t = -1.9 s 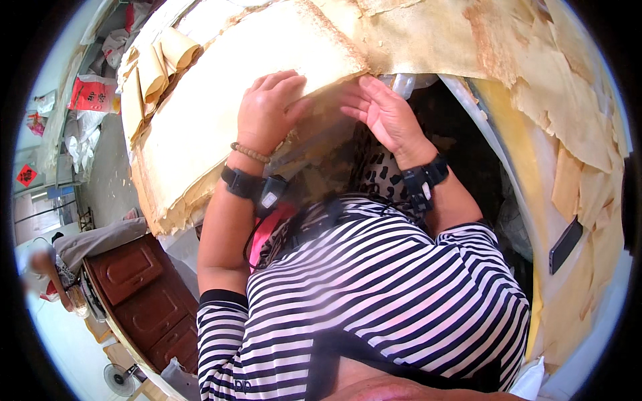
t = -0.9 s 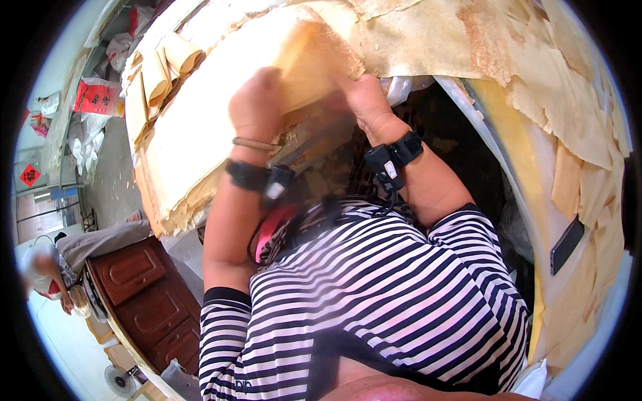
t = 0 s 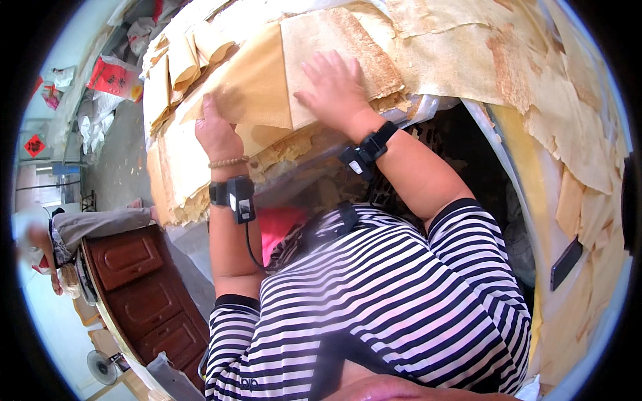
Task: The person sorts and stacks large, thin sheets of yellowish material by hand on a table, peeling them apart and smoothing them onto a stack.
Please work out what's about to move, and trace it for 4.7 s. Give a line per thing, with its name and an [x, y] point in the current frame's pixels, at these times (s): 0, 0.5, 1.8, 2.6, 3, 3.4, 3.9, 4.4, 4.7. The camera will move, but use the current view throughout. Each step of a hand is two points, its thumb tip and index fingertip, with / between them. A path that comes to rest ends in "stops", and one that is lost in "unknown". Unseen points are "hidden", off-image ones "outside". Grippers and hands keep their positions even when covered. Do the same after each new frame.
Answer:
thin yellowish sheet: [246, 90] [222, 97] [239, 120] [173, 144] [159, 116] [228, 134] [261, 116] [234, 130] [222, 149]
left hand: [207, 94]/[222, 89] [180, 88]/[187, 83] [282, 151]/[265, 134] [219, 124]/[219, 114] [196, 137]/[213, 128] [152, 194]/[168, 168] [190, 190]/[191, 185] [190, 180]/[197, 172] [179, 182]/[189, 171]
right hand: [300, 89]/[308, 59] [272, 70]/[278, 50] [229, 91]/[241, 89] [85, 73]/[109, 78] unknown

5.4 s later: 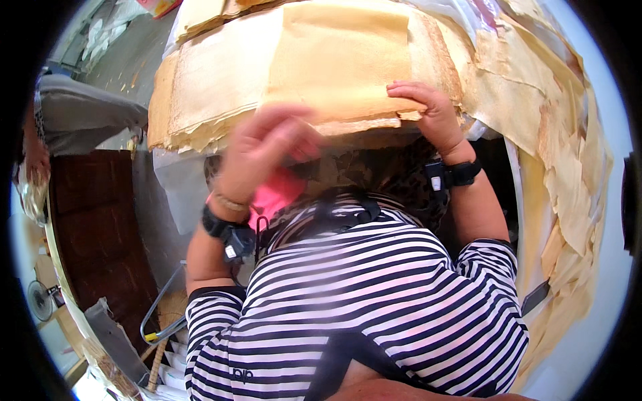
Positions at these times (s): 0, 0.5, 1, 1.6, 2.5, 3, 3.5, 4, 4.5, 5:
thin yellowish sheet: [339, 62] [343, 57] [349, 49] [351, 61] [330, 32] outside stops
thin yellowish sheet: [226, 80] [226, 80] [226, 80] [226, 80] [226, 80] [226, 80] [226, 80] [350, 47] [345, 46] [340, 32]
left hand: [295, 128]/[310, 109] [290, 52]/[285, 52] [324, 53]/[311, 22] [291, 55]/[286, 55] [277, 32]/[280, 24] [203, 17]/[198, 13] [417, 96]/[418, 82] [409, 78]/[404, 75] [409, 77]/[406, 73] [379, 24]/[377, 28]
right hand: [403, 103]/[393, 92] [400, 63]/[403, 69] [375, 88]/[374, 63] [407, 52]/[414, 58] [431, 61]/[430, 47] [462, 101]/[460, 91] [459, 120]/[449, 110] [446, 111]/[434, 98] [425, 90]/[426, 97] [437, 89]/[425, 104]

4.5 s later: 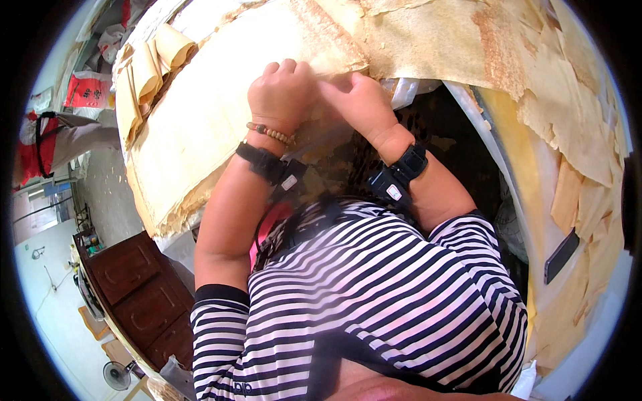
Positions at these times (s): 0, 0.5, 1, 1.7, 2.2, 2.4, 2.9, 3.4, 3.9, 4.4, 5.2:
thin yellowish sheet: [236, 85] [232, 69] [212, 69] [231, 104] [199, 133] [183, 152] [184, 147] [184, 143] [183, 144] [157, 154] [241, 50]
left hand: [306, 76]/[300, 74] [240, 51]/[245, 53] [202, 62]/[212, 56] [210, 73]/[212, 51] [163, 231]/[167, 227] [160, 216]/[164, 213] [160, 219]/[162, 212] [166, 209]/[167, 205] [164, 209]/[153, 214] [172, 198]/[164, 195] [182, 149]/[172, 134]
right hand: [320, 84]/[336, 84] [337, 71]/[337, 92] [262, 62]/[262, 42] [261, 89]/[262, 83] [322, 46]/[323, 59] [244, 89]/[252, 95] [164, 215]/[156, 204] [170, 214]/[165, 201] [155, 185]/[159, 176] [139, 168]/[149, 170] outside

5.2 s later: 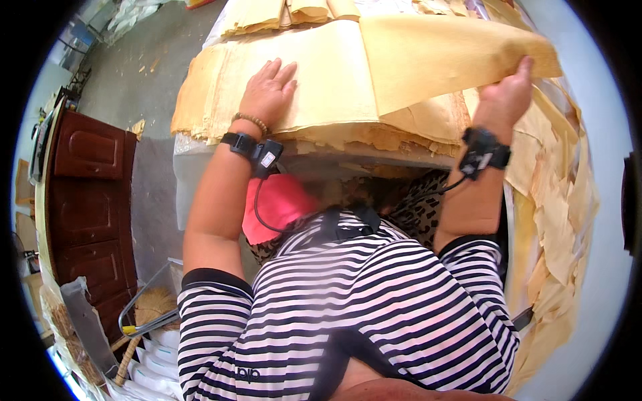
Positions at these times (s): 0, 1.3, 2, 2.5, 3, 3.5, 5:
thin yellowish sheet: [411, 65] [516, 110] [403, 70] [357, 96] [358, 96] [315, 78] [326, 83]
left hand: [289, 83]/[288, 64] [361, 97]/[360, 74] [277, 78]/[286, 68] [218, 109]/[220, 102] [222, 115]/[227, 109] [253, 112]/[259, 109] [283, 126]/[294, 118]

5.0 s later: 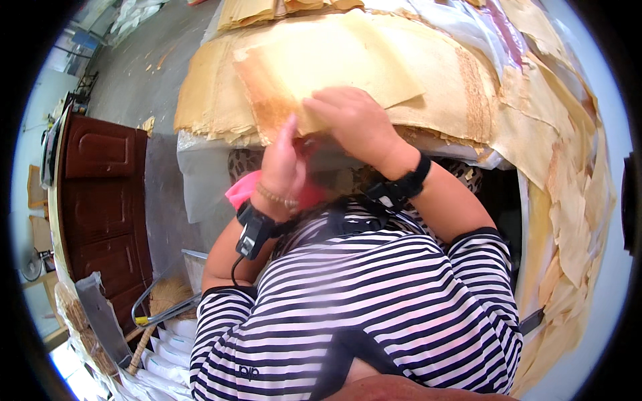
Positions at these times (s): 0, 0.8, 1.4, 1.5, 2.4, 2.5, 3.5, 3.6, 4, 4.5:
thin yellowish sheet: [326, 70] [379, 86] [387, 77] [386, 76] [392, 86] [388, 83] [385, 47] outside outside outside
left hand: [284, 116]/[295, 108] [281, 115]/[313, 85] [337, 82]/[323, 83] [336, 83]/[322, 79] [341, 78]/[340, 77] [339, 69]/[332, 71] [336, 38]/[342, 25] outside [276, 3]/outside [433, 130]/[445, 111]
right hand: [326, 121]/[310, 99] [433, 128]/[418, 118] [437, 100]/[440, 98] [437, 95]/[448, 87] [454, 89]/[447, 93] [445, 82]/[446, 94] [479, 95]/[467, 84] [484, 108]/[474, 98] [477, 147]/[468, 139] [478, 149]/[467, 137]

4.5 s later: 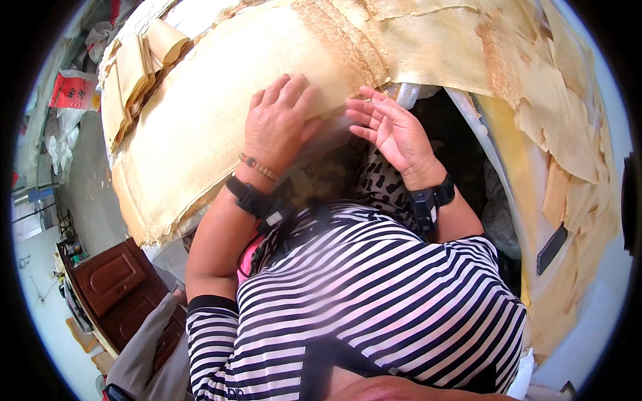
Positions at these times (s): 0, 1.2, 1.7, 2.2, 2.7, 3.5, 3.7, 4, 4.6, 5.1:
thin yellowish sheet: [236, 95] [241, 88] [237, 89] [222, 100] [220, 113] [220, 114] [218, 113] [217, 115] [217, 108] [200, 109]
left hand: [315, 115]/[312, 86] [352, 74]/[332, 70] [322, 62]/[312, 52] [298, 100]/[292, 95] [169, 226]/[168, 223] [173, 223]/[173, 214] [172, 223]/[170, 213] [171, 217]/[173, 211] [176, 203]/[179, 202] [149, 208]/[141, 212]
right hand: [380, 97]/[364, 89] [357, 61]/[349, 62] [354, 64]/[349, 64] [336, 67]/[333, 74] [397, 28]/[404, 18] [176, 218]/[167, 205] [176, 216]/[167, 202] [173, 221]/[168, 207] [163, 202]/[164, 195] [162, 132]/[164, 135]

